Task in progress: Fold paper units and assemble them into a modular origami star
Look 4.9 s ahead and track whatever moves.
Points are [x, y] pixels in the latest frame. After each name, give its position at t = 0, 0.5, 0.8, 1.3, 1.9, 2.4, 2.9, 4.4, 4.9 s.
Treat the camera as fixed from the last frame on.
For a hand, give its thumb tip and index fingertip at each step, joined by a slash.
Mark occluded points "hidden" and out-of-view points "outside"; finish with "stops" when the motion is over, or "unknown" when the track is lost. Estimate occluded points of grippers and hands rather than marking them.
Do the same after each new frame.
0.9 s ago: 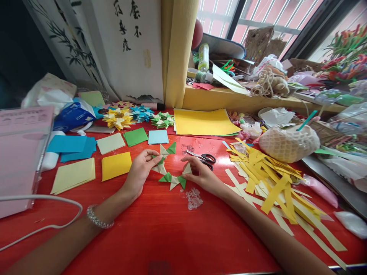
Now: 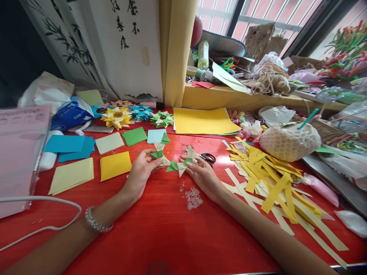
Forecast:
green and cream origami star chain: [171, 163] [176, 166] [176, 166] [175, 166] [173, 163] [173, 176] [177, 184] [177, 187] [177, 188]
left hand: [164, 157]/[160, 151] [171, 163]/[172, 163] [171, 164]/[171, 163] [171, 162]/[170, 161] [168, 159]/[168, 158] [164, 155]/[165, 158] [173, 166]/[174, 170] [173, 167]/[173, 173] [173, 168]/[173, 173]
right hand: [189, 163]/[188, 153] [188, 165]/[185, 165] [187, 167]/[184, 168] [184, 168]/[179, 173] [187, 164]/[181, 164] [191, 160]/[183, 163] [189, 168]/[182, 174] [187, 172]/[182, 177] [187, 172]/[181, 177]

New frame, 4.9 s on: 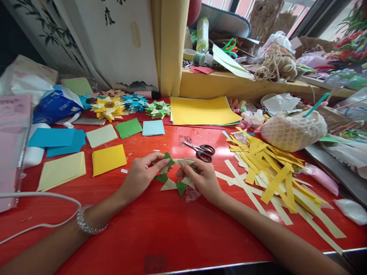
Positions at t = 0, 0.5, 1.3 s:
green and cream origami star chain: [174, 182] [173, 183] [176, 174]
left hand: [168, 161]/[169, 166] [168, 160]/[169, 168] [169, 157]/[165, 148]
right hand: [184, 165]/[178, 170] [182, 166]/[178, 173] [194, 151]/[188, 154]

